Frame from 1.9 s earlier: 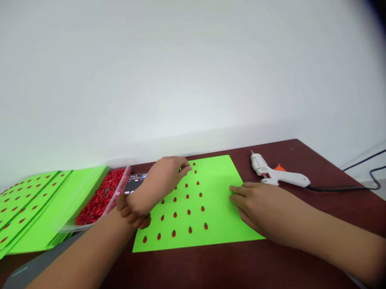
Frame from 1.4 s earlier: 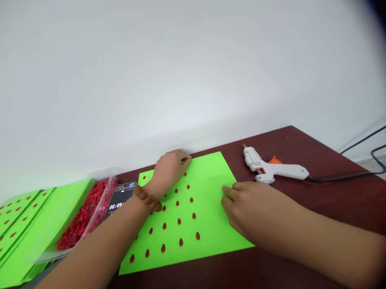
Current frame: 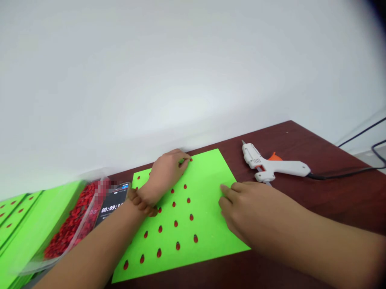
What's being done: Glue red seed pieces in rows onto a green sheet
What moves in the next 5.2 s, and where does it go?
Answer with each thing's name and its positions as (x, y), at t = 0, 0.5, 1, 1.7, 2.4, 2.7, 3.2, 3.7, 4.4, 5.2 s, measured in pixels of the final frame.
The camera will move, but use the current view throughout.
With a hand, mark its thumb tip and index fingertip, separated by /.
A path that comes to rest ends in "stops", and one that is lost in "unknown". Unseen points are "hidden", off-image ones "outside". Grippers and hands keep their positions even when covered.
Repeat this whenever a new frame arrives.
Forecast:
left hand: (187, 160)/(191, 161) (188, 160)/(191, 161) (151, 148)/(153, 146) (78, 212)/(81, 218) (182, 171)/(188, 168) (191, 168)/(192, 170) (188, 171)/(190, 167) (189, 171)/(190, 172) (191, 171)/(191, 170) (189, 174)/(192, 174)

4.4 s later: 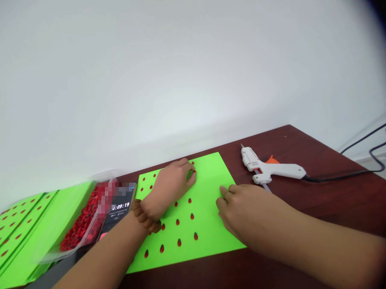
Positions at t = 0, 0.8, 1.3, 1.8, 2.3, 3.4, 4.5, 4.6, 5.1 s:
red teardrop seed piece: hidden hidden hidden hidden hidden hidden (188, 180) (193, 181) (197, 182)
left hand: (193, 173)/(193, 172) (191, 176)/(193, 176) (188, 177)/(195, 174) (93, 205)/(98, 209) (83, 205)/(87, 205) (191, 180)/(191, 183) (187, 183)/(188, 182) (190, 184)/(191, 183) (194, 185)/(195, 183)

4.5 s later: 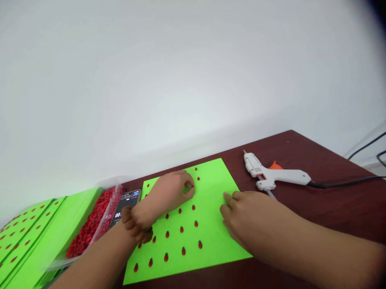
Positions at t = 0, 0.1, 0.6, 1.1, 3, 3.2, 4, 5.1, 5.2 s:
red teardrop seed piece: (192, 185) (197, 187) (201, 188) stops
left hand: (191, 189)/(192, 188) (194, 190)/(195, 189) (198, 191)/(199, 189) (197, 196)/(200, 192) (85, 197)/(85, 205) (92, 213)/(98, 217) (149, 219)/(154, 214) (197, 208)/(196, 208) (197, 208)/(197, 209)
right hand: (239, 226)/(237, 233) (239, 226)/(237, 233) (240, 226)/(236, 231) (238, 225)/(234, 231) (236, 223)/(237, 227) (232, 219)/(233, 221) (231, 220)/(236, 222) (232, 222)/(233, 223) (233, 222)/(231, 223)

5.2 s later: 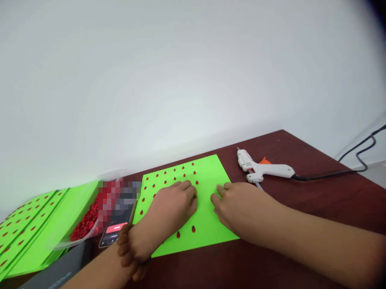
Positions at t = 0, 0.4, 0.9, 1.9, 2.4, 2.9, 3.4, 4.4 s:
left hand: (192, 198)/(192, 200) (192, 197)/(192, 198) (196, 196)/(197, 193) (192, 203)/(199, 199) (112, 179)/(110, 184) (97, 204)/(102, 215) (98, 206)/(95, 214) (196, 211)/(200, 217)

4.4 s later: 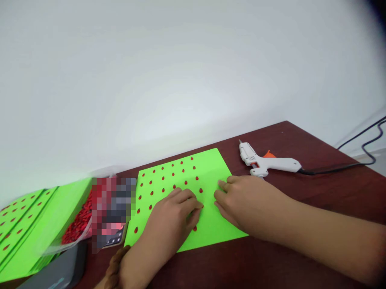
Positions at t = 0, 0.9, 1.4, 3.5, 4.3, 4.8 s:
left hand: (196, 208)/(201, 214) (199, 209)/(202, 212) (199, 207)/(200, 212) (90, 222)/(101, 219) unknown

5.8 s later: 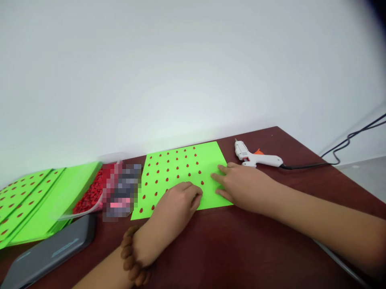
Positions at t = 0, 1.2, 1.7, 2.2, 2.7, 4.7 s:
left hand: (198, 198)/(201, 200) (202, 199)/(203, 202) (200, 200)/(205, 200) (202, 198)/(204, 200) (197, 202)/(205, 202) (168, 160)/(174, 154)

